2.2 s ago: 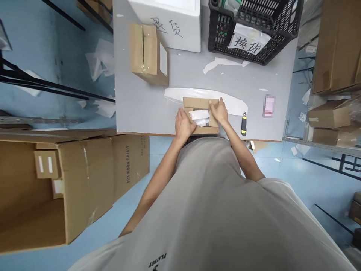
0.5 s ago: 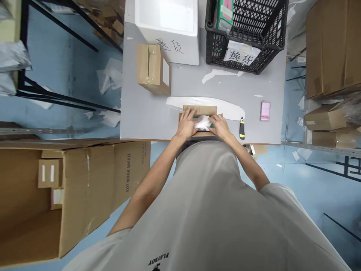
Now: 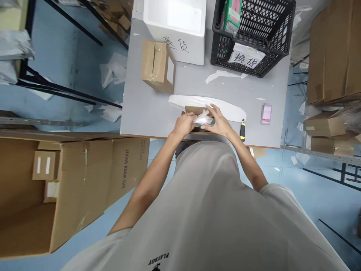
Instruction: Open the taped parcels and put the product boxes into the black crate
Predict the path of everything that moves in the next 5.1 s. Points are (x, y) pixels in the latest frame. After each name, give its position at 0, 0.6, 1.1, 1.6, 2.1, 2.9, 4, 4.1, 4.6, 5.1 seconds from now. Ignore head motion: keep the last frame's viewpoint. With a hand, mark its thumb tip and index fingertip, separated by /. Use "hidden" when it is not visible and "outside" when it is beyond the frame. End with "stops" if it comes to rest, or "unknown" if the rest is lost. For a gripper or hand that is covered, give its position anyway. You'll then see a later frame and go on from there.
small open cardboard parcel: (197, 120) (201, 121) (202, 121) (205, 125) stops
white packing paper: (202, 119) (230, 110) (225, 120) (236, 120) stops
green and pink product box: (202, 127) (202, 127) (202, 127) (203, 123) (204, 123) (204, 118) (207, 109) (208, 107) (198, 101) (188, 102)
left hand: (195, 124)/(200, 121) (221, 112)/(228, 107) (216, 114)/(219, 108) (198, 127)/(201, 121) (198, 124)/(200, 122) (192, 125)/(196, 106) (201, 122)/(191, 108) (204, 126)/(193, 111) (201, 123)/(186, 111) (182, 117)/(188, 116)
right hand: (203, 125)/(202, 110) (228, 111)/(227, 108) (228, 127)/(234, 124) (207, 126)/(203, 123) (213, 123)/(209, 121) (217, 126)/(211, 114) (225, 103)/(224, 106) (224, 99)/(222, 101) (214, 84)/(215, 84) (206, 85)/(206, 85)

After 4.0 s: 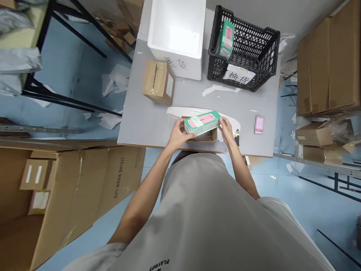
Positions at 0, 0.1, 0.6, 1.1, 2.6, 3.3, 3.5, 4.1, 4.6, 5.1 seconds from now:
green and pink product box: (202, 123) (203, 122) (193, 118) (185, 120) (177, 124) (168, 121) (167, 122) (166, 125) (169, 127) (165, 127)
left hand: (196, 134)/(187, 121) (200, 137)/(189, 124) (197, 136)/(183, 124) (179, 130)/(185, 129) (174, 130)/(173, 130) (167, 131)/(166, 130) (165, 132)/(165, 131) (163, 132)/(162, 132) (165, 133)/(165, 132) (166, 132)/(174, 131)
right hand: (219, 117)/(218, 118) (219, 113)/(217, 114) (208, 102)/(210, 100) (201, 103)/(201, 102) (189, 107)/(198, 105) (178, 103)/(187, 102) (175, 103)/(186, 102) (176, 105)/(186, 103) (178, 106)/(189, 104) (181, 107)/(186, 100)

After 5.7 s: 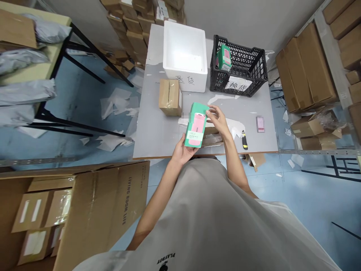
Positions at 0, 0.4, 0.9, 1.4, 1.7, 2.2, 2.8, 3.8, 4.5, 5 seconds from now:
green and pink product box: (197, 126) (199, 125) (200, 125) (202, 125) (204, 129) (203, 126) (196, 124) (195, 121) (199, 125) (196, 130)
left hand: (186, 132)/(192, 133) (189, 132)/(194, 132) (196, 135)/(189, 130) (193, 136)/(192, 133) (197, 140)/(196, 137) (199, 141)/(194, 135) (198, 142)/(188, 134) (197, 140)/(187, 128) (187, 138)/(194, 134) (192, 139)/(199, 135)
right hand: (205, 110)/(206, 108) (205, 112)/(208, 107) (203, 112)/(209, 105) (204, 115)/(208, 106) (204, 117)/(207, 107) (203, 117)/(210, 107) (198, 116)/(205, 106) (200, 110)/(205, 100) (207, 109)/(207, 107) (202, 110)/(200, 113)

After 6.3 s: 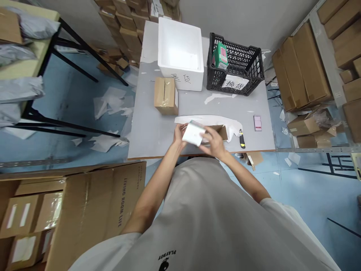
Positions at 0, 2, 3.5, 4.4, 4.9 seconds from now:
white packing paper: (232, 132) (232, 132) (232, 132) (232, 132) (226, 127)
green and pink product box: (193, 133) (208, 126) (229, 63) (246, 70) (246, 70)
left hand: (186, 121)/(187, 123) (202, 128)/(200, 126) (230, 72)/(228, 71) (217, 90)/(215, 88) (200, 118)/(198, 116)
right hand: (196, 142)/(197, 135) (209, 110)/(211, 109) (226, 67)/(226, 69) (229, 82)/(226, 81) (223, 133)/(227, 125)

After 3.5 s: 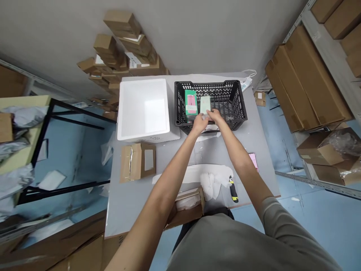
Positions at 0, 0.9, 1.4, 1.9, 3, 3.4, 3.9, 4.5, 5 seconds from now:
small open cardboard parcel: (186, 206) (186, 206) (186, 206) (188, 211) (193, 199) (193, 196) (193, 196) (194, 194) (196, 192)
white packing paper: (213, 186) (213, 186) (214, 182) (224, 186) (190, 203) (196, 202) (195, 201) (187, 205) (190, 205)
green and pink product box: (205, 106) (230, 107) stops
left hand: (208, 117)/(206, 115) (191, 152)/(189, 148) (168, 200)/(170, 191) (165, 212)/(167, 201) (182, 214)/(187, 202) (181, 208)/(187, 201) (184, 210)/(187, 199) (178, 217)/(179, 201) (175, 213)/(171, 211)
right hand: (204, 110)/(206, 110) (207, 133)/(204, 130) (212, 187)/(218, 172) (217, 193)/(215, 186) (193, 206)/(186, 201) (207, 201)/(204, 194) (229, 189)/(229, 183) (196, 206)/(192, 201) (205, 206)/(210, 202)

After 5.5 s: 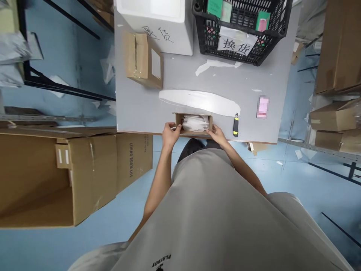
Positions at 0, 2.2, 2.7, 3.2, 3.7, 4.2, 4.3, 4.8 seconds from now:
small open cardboard parcel: (193, 125) (275, 150) (259, 143) (259, 143) hidden hidden hidden hidden
white packing paper: (195, 123) (296, 159) hidden hidden hidden hidden hidden hidden
left hand: (179, 126)/(175, 124) (290, 156)/(290, 152) (266, 156)/(267, 156) (214, 166)/(219, 166) (134, 187)/(139, 183) (71, 195)/(79, 189) (71, 198)/(80, 192) (34, 211)/(41, 205)
right hand: (205, 130)/(206, 126) (294, 171)/(289, 169) (284, 160)/(282, 160) (234, 162)/(233, 154) (136, 186)/(147, 171) (47, 191)/(69, 180) (38, 194)/(61, 183) (27, 203)/(46, 193)

